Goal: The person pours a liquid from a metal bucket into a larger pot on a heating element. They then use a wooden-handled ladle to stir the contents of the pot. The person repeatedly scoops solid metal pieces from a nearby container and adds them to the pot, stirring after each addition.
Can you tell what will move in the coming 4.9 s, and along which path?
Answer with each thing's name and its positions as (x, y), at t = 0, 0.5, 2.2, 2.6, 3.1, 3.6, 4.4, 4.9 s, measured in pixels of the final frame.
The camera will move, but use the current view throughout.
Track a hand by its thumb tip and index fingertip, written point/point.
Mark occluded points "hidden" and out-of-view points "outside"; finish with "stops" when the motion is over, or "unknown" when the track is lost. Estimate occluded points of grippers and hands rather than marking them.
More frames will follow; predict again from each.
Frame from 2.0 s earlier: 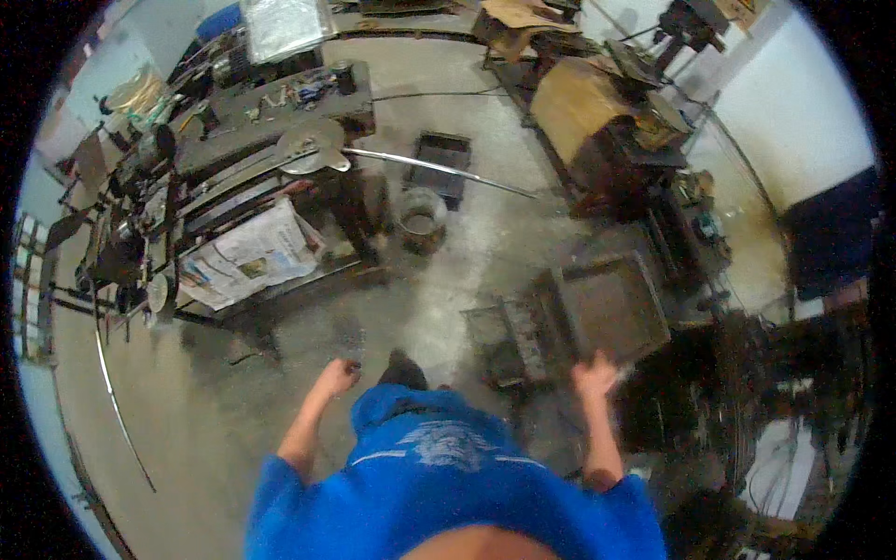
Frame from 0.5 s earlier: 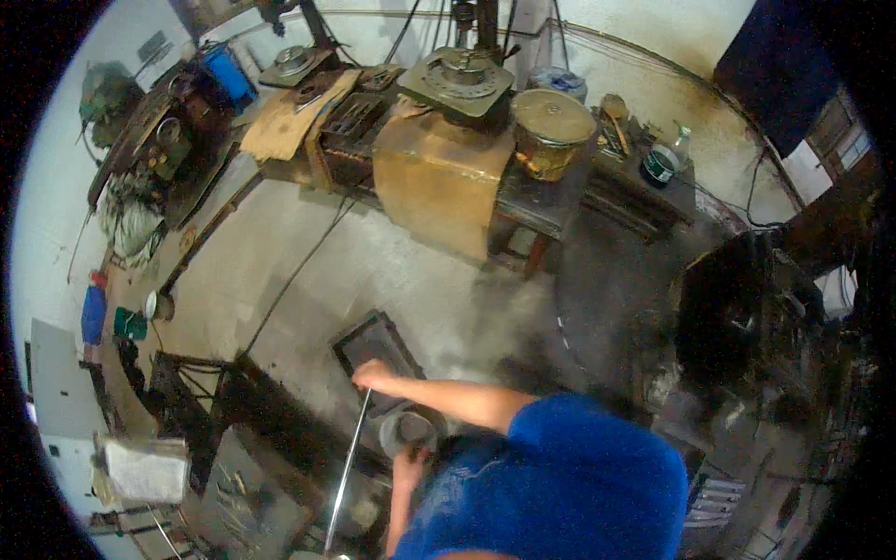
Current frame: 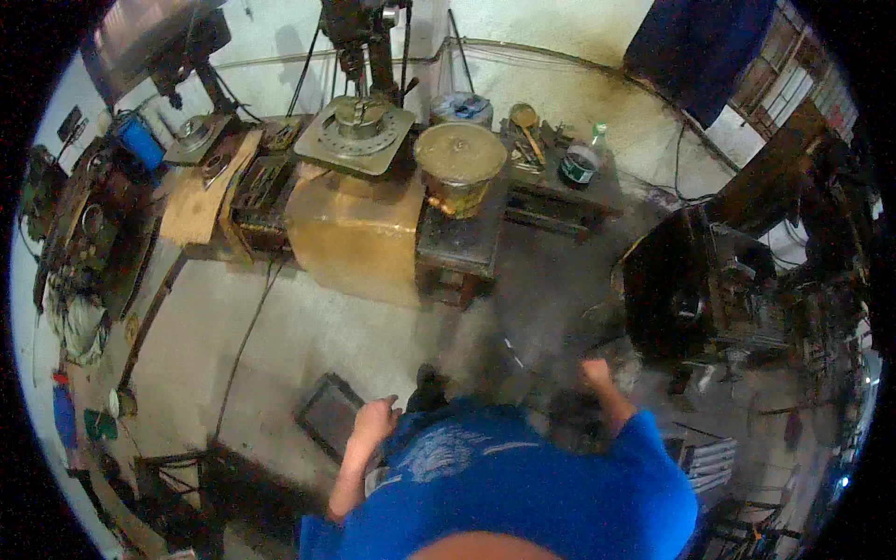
round metal bucket lid: (459, 151) (459, 151) (375, 239) (374, 228) (380, 237) (368, 217) stops
left hand: (399, 413)/(396, 400) (434, 207)/(434, 202) (374, 240)/(361, 237) (362, 227)/(352, 214) (361, 228)/(347, 230) (377, 232)/(373, 234) (445, 417)/(442, 416) (456, 462)/(456, 460)
right hand: (581, 374)/(586, 376) (546, 382)/(548, 386) (604, 294)/(602, 286) (607, 283)/(604, 284) (534, 204)/(527, 205) (538, 226)/(532, 229) (475, 255)/(472, 263) (402, 396)/(401, 399)

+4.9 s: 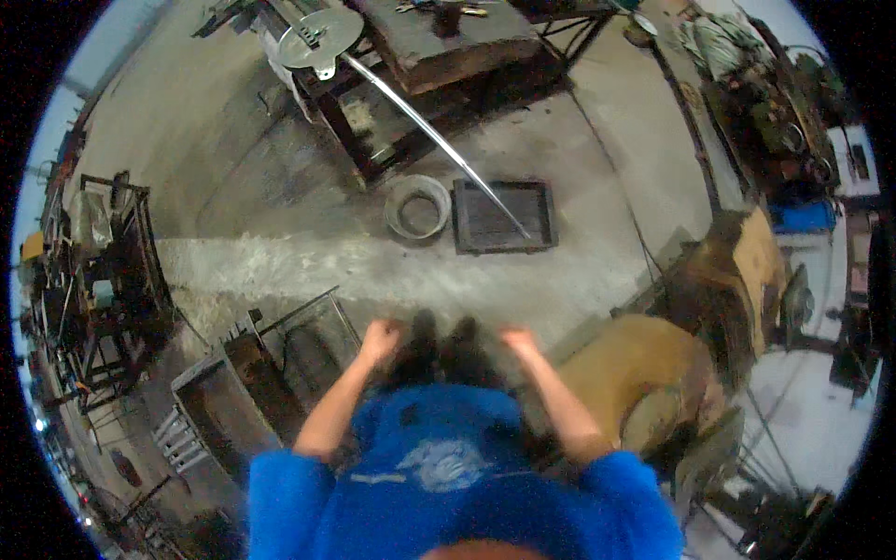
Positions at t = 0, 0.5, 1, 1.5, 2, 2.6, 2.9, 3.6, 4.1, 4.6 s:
yellow-stained metal bucket with wooden handle: (624, 516) (624, 516) (624, 516) (624, 516) (624, 516) (624, 516) (624, 516) (634, 515) (630, 519) (619, 558)
grey galvanized bucket: (417, 210) (419, 207) (424, 270) (469, 390) (538, 461) (566, 448) (570, 457) (532, 462) (587, 488) (607, 521)
left hand: (399, 330)/(399, 330) (384, 368)/(385, 365) (370, 331)/(374, 334) (406, 383)/(407, 374) (495, 456)/(499, 439) (514, 427)/(516, 420) (516, 438)/(518, 421) (467, 457)/(472, 446) (531, 459)/(535, 447) (561, 483)/(565, 478)
right hand: (502, 336)/(498, 328) (436, 229)/(436, 226) (433, 306)/(432, 305) (455, 460)/(458, 439) (570, 537)/(575, 528) (609, 559)/(622, 549) (599, 497)/(615, 483) (615, 505)/(623, 492) (651, 556)/(666, 543) outside

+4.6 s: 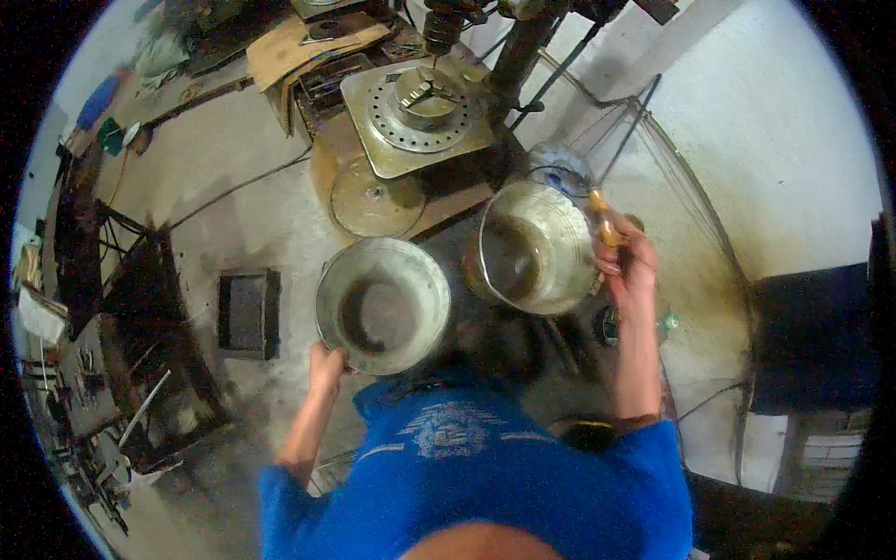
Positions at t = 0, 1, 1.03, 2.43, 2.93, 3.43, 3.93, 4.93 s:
yellow-stained metal bucket with wooden handle: (532, 249) (627, 346) (626, 345) (495, 395) (454, 355) (456, 334) (472, 310) (485, 283)
grey galvanized bucket: (382, 305) (471, 246) (469, 246) (478, 239) stops
left hand: (345, 349)/(350, 340) (420, 276)/(420, 270) (419, 275)/(419, 271) (411, 422)/(417, 415) (377, 439)/(380, 431) (354, 449)/(358, 442) (342, 436)/(355, 439) (324, 420)/(329, 421)
right hand: (623, 229)/(603, 207) (740, 361)/(708, 325) (738, 361)/(706, 323) (678, 419)/(594, 354) (595, 416)/(486, 366) (575, 408)/(480, 345) (568, 390)/(486, 313) (578, 369)/(509, 272)

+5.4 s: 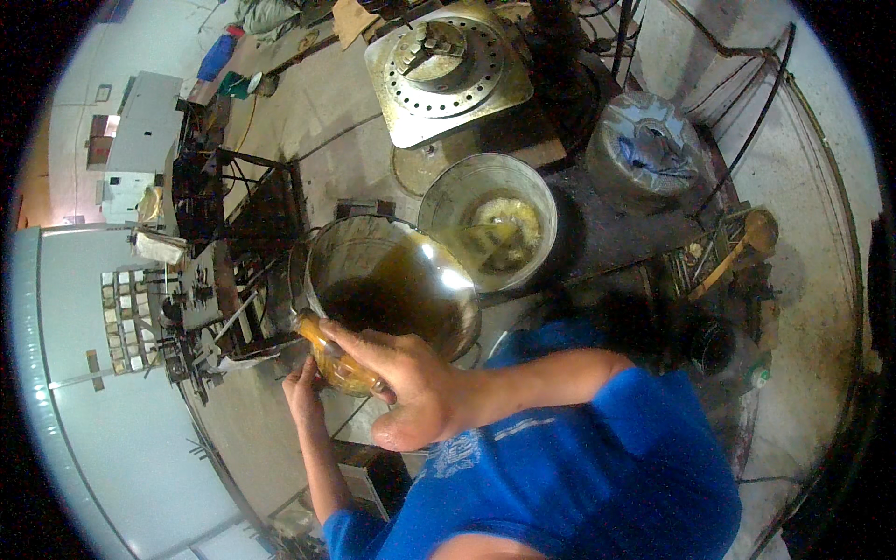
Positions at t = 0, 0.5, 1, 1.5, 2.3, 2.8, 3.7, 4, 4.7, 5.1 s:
yellow-stained metal bucket with wooden handle: (389, 297) (389, 297) (387, 297) (387, 296) (388, 292) (387, 290) (386, 285) (386, 283) (388, 278) (388, 274)
left hand: (309, 360)/(319, 360) (306, 360)/(315, 359) (299, 361)/(309, 364) (296, 361)/(305, 366) (293, 358)/(303, 363) (290, 353)/(299, 362) (287, 349)/(296, 355) (285, 348)/(294, 353) (285, 342)/(293, 351) (285, 340)/(292, 347)
right hand: (381, 433)/(327, 312) (385, 423)/(329, 310) (387, 435)/(328, 323) (391, 443)/(331, 331) (393, 440)/(331, 330) (390, 433)/(333, 326) (393, 429)/(335, 319) stops

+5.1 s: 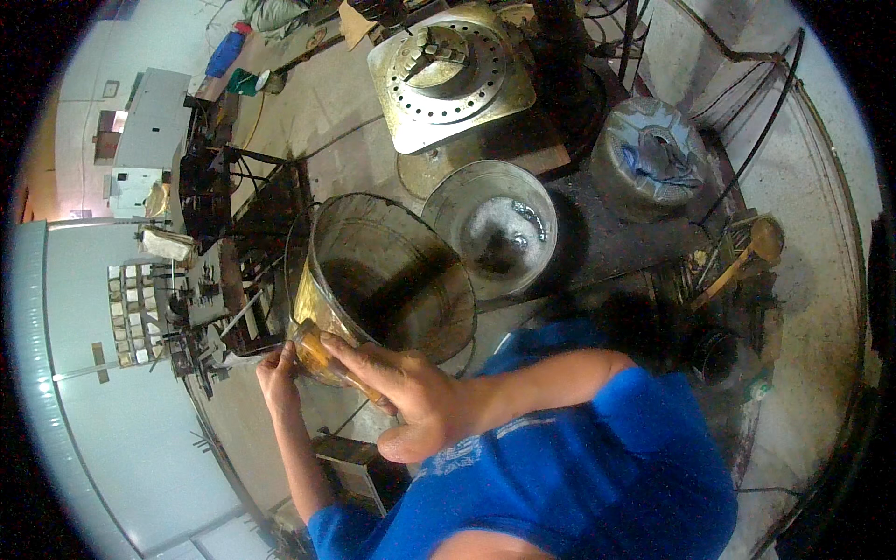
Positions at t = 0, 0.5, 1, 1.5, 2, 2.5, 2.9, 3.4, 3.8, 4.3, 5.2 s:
yellow-stained metal bucket with wooden handle: (386, 283) (387, 283) (389, 282) (392, 282) (395, 281) (395, 283) (385, 294) (345, 381) (302, 431) (247, 408) (266, 417)
left hand: (287, 343)/(294, 350) (287, 341)/(294, 344) (287, 341)/(294, 347) (289, 342)/(297, 348) (291, 340)/(300, 346) (297, 345)/(304, 349) (320, 363)/(330, 363) (329, 430)/(346, 433) (316, 460)/(326, 462) (254, 442)/(264, 447) (254, 439)/(264, 443)
right hand: (383, 431)/(331, 328) (388, 433)/(331, 324) (391, 438)/(333, 327) (395, 435)/(339, 326) (394, 435)/(341, 327) (392, 433)/(338, 325) (386, 449)/(320, 360) (359, 488)/(296, 438) (291, 443)/(259, 418) (224, 386)/(216, 382) (247, 401)/(243, 397)

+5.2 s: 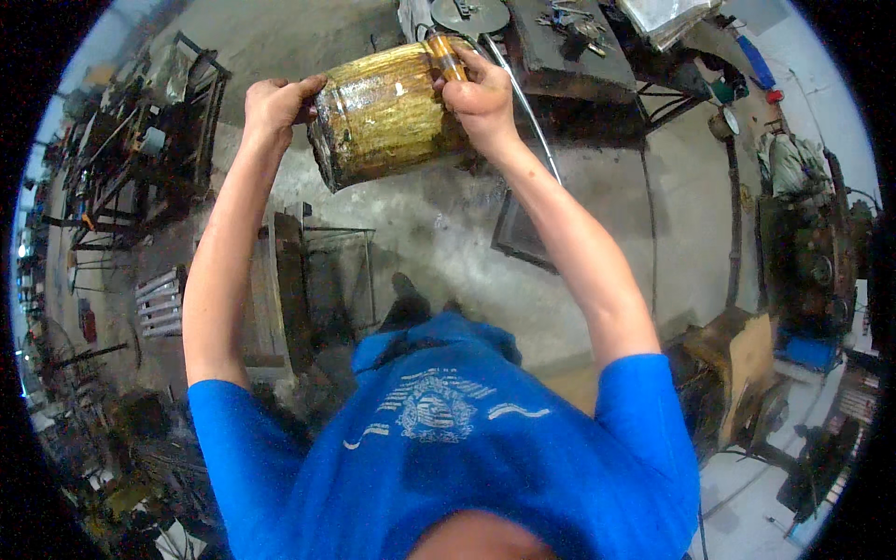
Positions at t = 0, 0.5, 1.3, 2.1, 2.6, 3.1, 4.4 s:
yellow-stained metal bucket with wooden handle: (392, 115) (400, 87) (309, 115) (289, 117) (336, 130) (379, 148) (358, 139)
left hand: (325, 74)/(314, 94) (336, 67)/(330, 82) (249, 179)/(254, 184) (259, 172)/(261, 179) (363, 121)/(357, 120) (394, 138)/(389, 139) (320, 184)/(325, 185)
right hand: (446, 83)/(441, 60) (423, 74)/(427, 45) (259, 192)/(243, 136) (312, 80)/(307, 78) (369, 139)/(367, 142) (405, 156)/(405, 159) (318, 141)/(323, 122)

